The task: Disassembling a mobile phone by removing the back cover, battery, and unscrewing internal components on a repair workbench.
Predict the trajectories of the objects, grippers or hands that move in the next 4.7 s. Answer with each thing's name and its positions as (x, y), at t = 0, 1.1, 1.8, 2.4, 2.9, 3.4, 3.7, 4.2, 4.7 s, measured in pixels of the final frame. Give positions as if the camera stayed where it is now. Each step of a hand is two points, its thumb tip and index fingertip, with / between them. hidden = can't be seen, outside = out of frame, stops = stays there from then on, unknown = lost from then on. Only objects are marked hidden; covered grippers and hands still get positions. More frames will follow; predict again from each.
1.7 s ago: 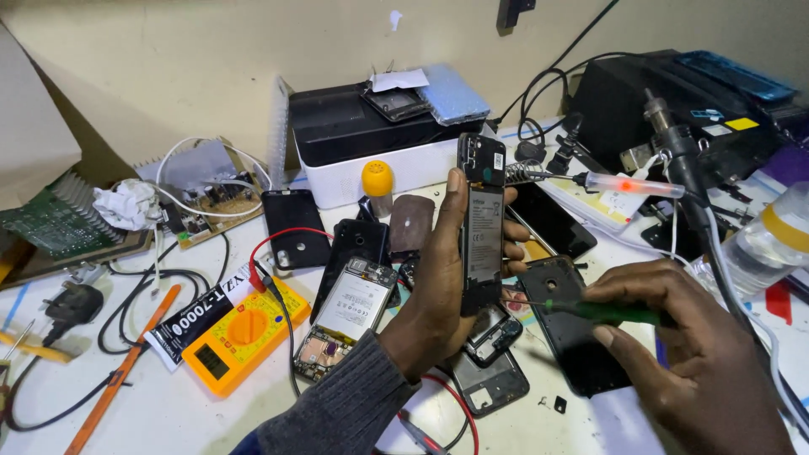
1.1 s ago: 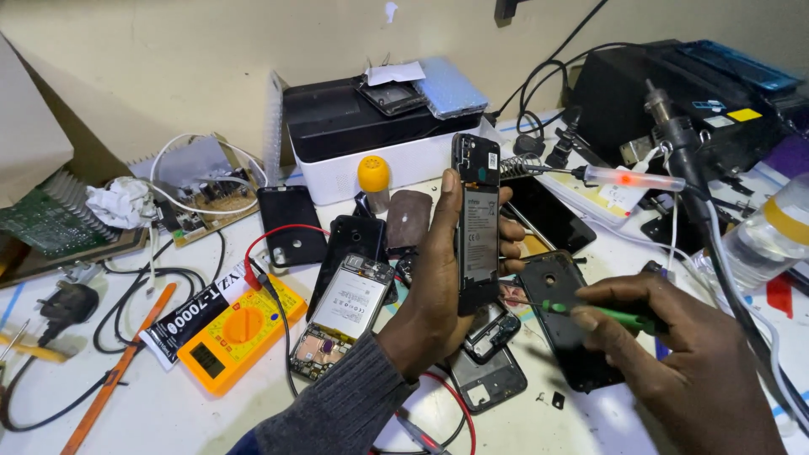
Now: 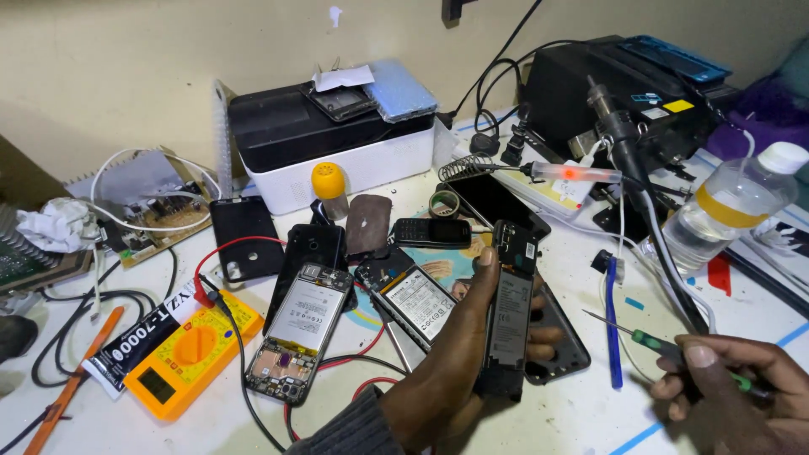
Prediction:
opened black Infinix smartphone: (509, 312) (474, 273) (476, 273) (505, 279) (544, 293) (538, 296) (535, 293) (527, 288) (546, 299)
green-handled screwdriver: (683, 355) (640, 391) (624, 399) (613, 383) (650, 373) (655, 382) (658, 380) (665, 371) (687, 364)
small black phone speaker module: (501, 384) (481, 345) (477, 351) (493, 360) (540, 366) (534, 370) (534, 366) (533, 358) (548, 371)
left hand: (484, 248)/(545, 282) (414, 214)/(525, 230) (417, 216)/(528, 231) (475, 242)/(539, 305) (518, 240)/(573, 273) (515, 246)/(566, 275) (512, 244)/(564, 272) (495, 241)/(559, 263) (502, 244)/(593, 289)
right hand: (690, 343)/(682, 344) (642, 376)/(658, 415) (655, 437)/(632, 378) (632, 446)/(592, 361) (656, 356)/(635, 369) (626, 373)/(623, 374) (639, 371)/(629, 366) (651, 371)/(659, 357) (678, 356)/(684, 348)

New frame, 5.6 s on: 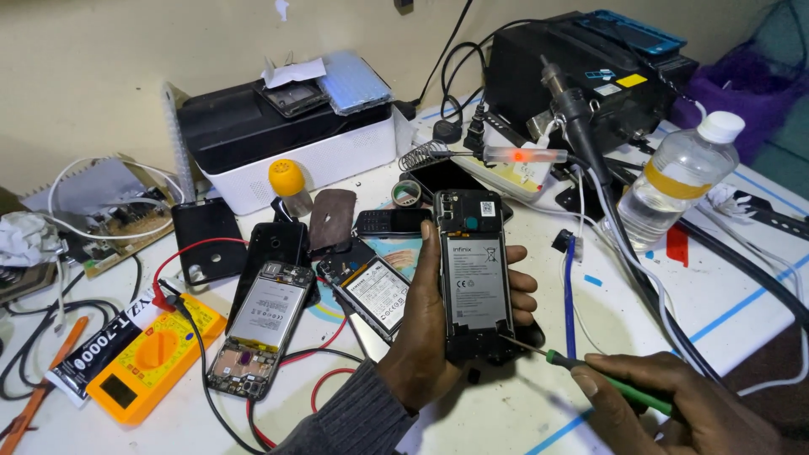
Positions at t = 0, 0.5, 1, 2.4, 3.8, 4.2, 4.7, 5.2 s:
opened black Infinix smartphone: (477, 276) (479, 281) (474, 281) (476, 280) (466, 276) (469, 277) (463, 275) (440, 264)
green-handled screwdriver: (600, 380) (583, 372) (582, 351) (625, 333) (572, 380) (568, 365) (558, 352) (550, 329)
small black phone speaker module: (482, 346) (476, 352) (475, 350) (481, 347) (472, 343) (469, 348) (468, 340) (452, 326)
left hand: (421, 223)/(525, 251) (443, 234)/(518, 257) (436, 237)/(511, 255) (431, 235)/(517, 259) (419, 227)/(511, 252) (434, 233)/(503, 253) (429, 233)/(495, 248) (402, 221)/(469, 235)
right hand: (588, 363)/(603, 339) (565, 368)/(561, 361) (573, 372)/(570, 340) (619, 328)/(631, 325) (564, 397)/(566, 351) (553, 376)/(547, 347) (550, 372)/(542, 339) (548, 332)/(541, 324)

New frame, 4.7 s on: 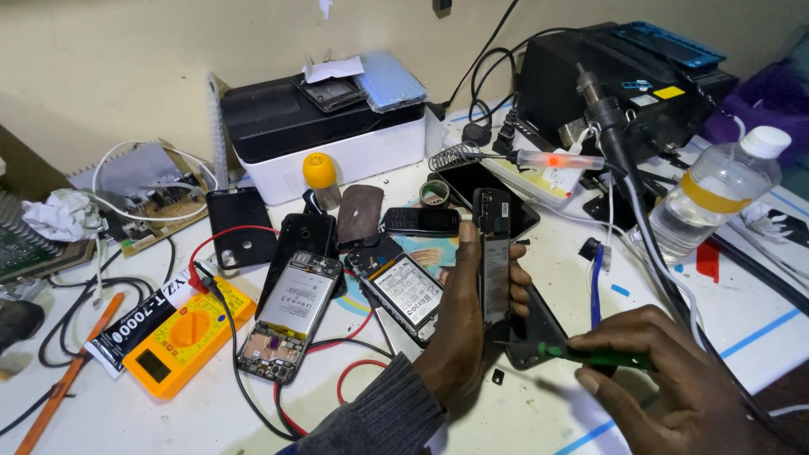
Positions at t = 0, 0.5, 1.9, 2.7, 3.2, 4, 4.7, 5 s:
opened black Infinix smartphone: (494, 273) (473, 261) (483, 259) (487, 262) (489, 266) (491, 267) (483, 266) (483, 265)
green-handled screwdriver: (588, 355) (579, 333) (631, 318) (607, 375) (595, 378) (569, 366) (576, 353) (578, 353)
small black phone speaker module: (497, 337) (482, 322) (490, 321) (494, 325) (496, 328) (491, 334) stops
left hand: (465, 230)/(527, 249) (439, 216)/(503, 235) (442, 218)/(514, 237) (440, 216)/(524, 245) (448, 217)/(526, 249) (457, 220)/(525, 247) (447, 218)/(512, 247) (450, 220)/(512, 247)
right hand: (579, 375)/(572, 342) (577, 335)/(569, 327) (619, 312)/(629, 304) (640, 432)/(615, 357) (631, 416)/(604, 361) (582, 390)/(562, 381) (562, 381)/(559, 335) (580, 346)/(567, 349)

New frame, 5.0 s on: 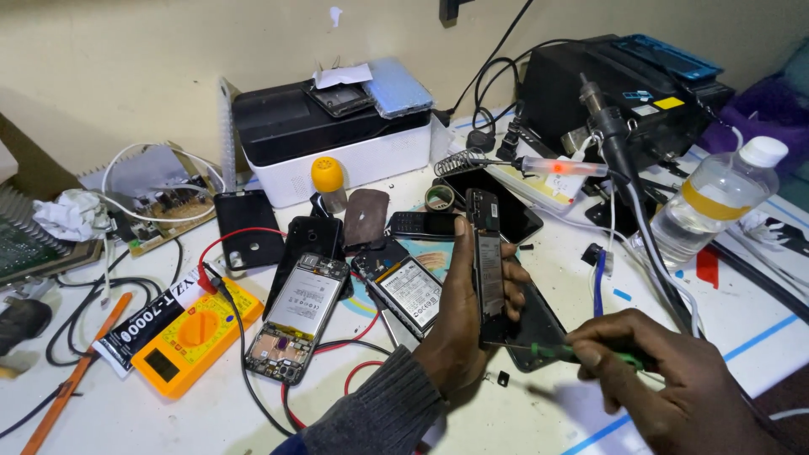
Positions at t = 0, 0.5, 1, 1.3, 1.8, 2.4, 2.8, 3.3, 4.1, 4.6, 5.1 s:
opened black Infinix smartphone: (489, 268) (488, 269) (489, 270) (498, 273) (488, 256) (375, 191) (380, 188) (389, 199) (377, 204) (379, 206) (363, 211)
green-handled screwdriver: (582, 355) (582, 352) (637, 331) (636, 331) (713, 355) (467, 253) (451, 255) (430, 256) (527, 265) (530, 287) (525, 229)
small black phone speaker module: (494, 331) (492, 332) (496, 332) (503, 337) (494, 321) (390, 263) (389, 256) (396, 265) (446, 229) (458, 231) (444, 228)
left hand: (457, 224)/(517, 251) (454, 226)/(517, 251) (448, 222)/(520, 254) (456, 221)/(534, 257) (441, 205)/(526, 229) (314, 149)/(421, 151) (319, 146)/(416, 149) (339, 157)/(418, 171) (381, 169)/(418, 171) (424, 235)/(427, 179) (387, 205)/(398, 211)
right hand: (583, 348)/(570, 351) (584, 343)/(570, 346) (625, 331)/(634, 317) (626, 329)/(635, 319) (709, 346)/(696, 324) (403, 269)/(421, 245) (400, 268)/(410, 239) (421, 265)/(418, 266) (488, 243)/(500, 279) (492, 234)/(501, 288) (469, 231)/(504, 254)

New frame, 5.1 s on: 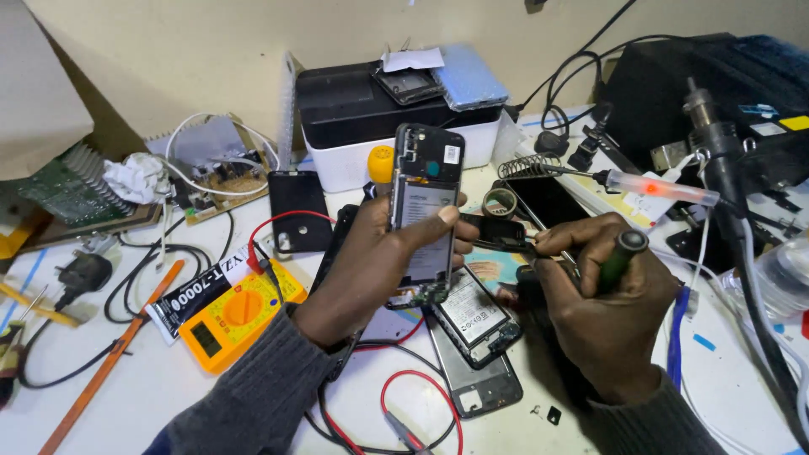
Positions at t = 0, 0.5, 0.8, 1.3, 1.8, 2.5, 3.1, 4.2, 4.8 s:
opened black Infinix smartphone: (425, 215) (353, 274) (353, 281) (349, 290) stops
green-handled screwdriver: (617, 263) (663, 228) (712, 280) (688, 391) (633, 306) hidden hidden hidden hidden
small black phone speaker module: (516, 246) (538, 236) (584, 247) (547, 361) (536, 377) (522, 397) (525, 398) (476, 321) (450, 317)
long black phone back cover: (537, 303) (537, 303) (537, 303) (537, 303) (537, 303) (535, 318) hidden (559, 323) (559, 323)
small thin metal blade: hidden hidden hidden hidden hidden hidden hidden (507, 268) (475, 316)
left hand: (455, 212)/(463, 219) (379, 261)/(344, 216) (371, 260)/(338, 231) (547, 407)/(553, 355) (571, 429)/(584, 432) (544, 404)/(534, 374) (542, 408)/(542, 376) (492, 340)/(483, 283) (459, 310)/(448, 289)
right hand: (543, 252)/(588, 289) (561, 238)/(629, 261) (596, 275)/(670, 302) (586, 365)/(646, 417) (626, 317)/(633, 298) (528, 317)/(527, 289) (522, 307)/(522, 285) (525, 282)/(523, 266) (485, 331)/(484, 307)

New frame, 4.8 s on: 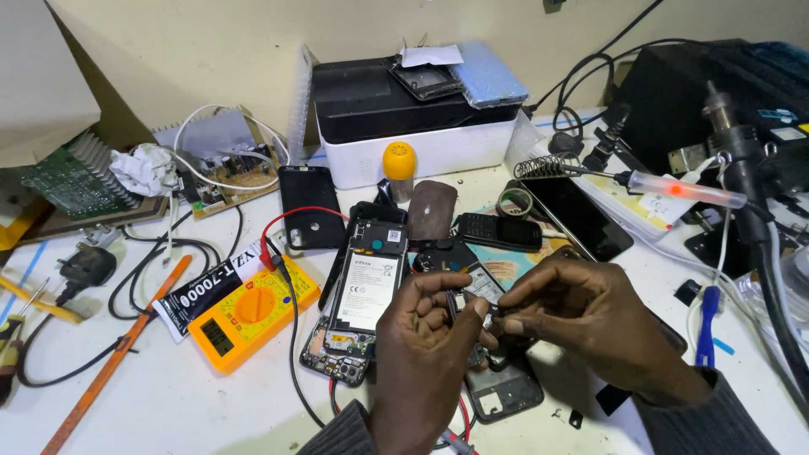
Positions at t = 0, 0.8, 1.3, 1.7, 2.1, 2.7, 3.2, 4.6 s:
small black phone speaker module: (473, 313) (471, 310) (479, 316) (480, 303) (485, 315) (488, 324) (485, 330) (513, 317)
small thin metal blade: (497, 312) (505, 285) (524, 295) (511, 288) (508, 302) (503, 315) (507, 312) (532, 300)
left hand: (482, 305)/(469, 285) (490, 304)/(477, 274) (500, 313)/(492, 271) (493, 315)/(479, 259) (500, 328)/(489, 275) (516, 341)/(498, 282) (514, 340)/(502, 285) (526, 355)/(514, 287)
right hand: (508, 327)/(506, 304) (523, 295)/(513, 280) (533, 277)/(534, 271) (532, 298)/(536, 272) (515, 314)/(525, 298) (519, 317)/(536, 306) (518, 316)/(534, 302) (543, 302)/(555, 285)

